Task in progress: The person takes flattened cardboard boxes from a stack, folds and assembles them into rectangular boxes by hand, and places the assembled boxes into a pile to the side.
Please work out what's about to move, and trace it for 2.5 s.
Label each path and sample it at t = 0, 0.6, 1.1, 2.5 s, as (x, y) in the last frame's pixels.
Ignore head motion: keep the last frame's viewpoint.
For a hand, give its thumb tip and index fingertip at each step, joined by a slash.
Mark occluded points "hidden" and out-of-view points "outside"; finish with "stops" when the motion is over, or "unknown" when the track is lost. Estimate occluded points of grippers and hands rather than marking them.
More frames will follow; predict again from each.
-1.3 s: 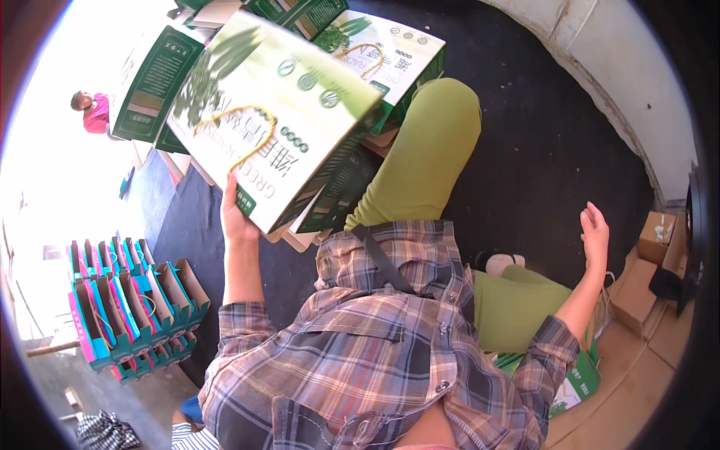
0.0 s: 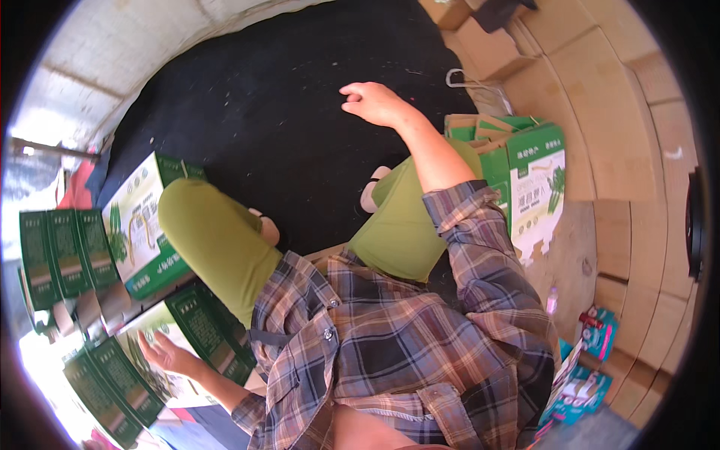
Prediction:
flattened green and white cardboard box: (531, 191) (531, 191) (521, 194) outside
left hand: (155, 331)/(138, 330) (264, 193)/(264, 176) (272, 201)/(274, 182) (205, 145)/(204, 132)
right hand: (345, 104)/(343, 88) (492, 179)/(487, 175) (488, 224)/(475, 219) (466, 27)/(460, 22)

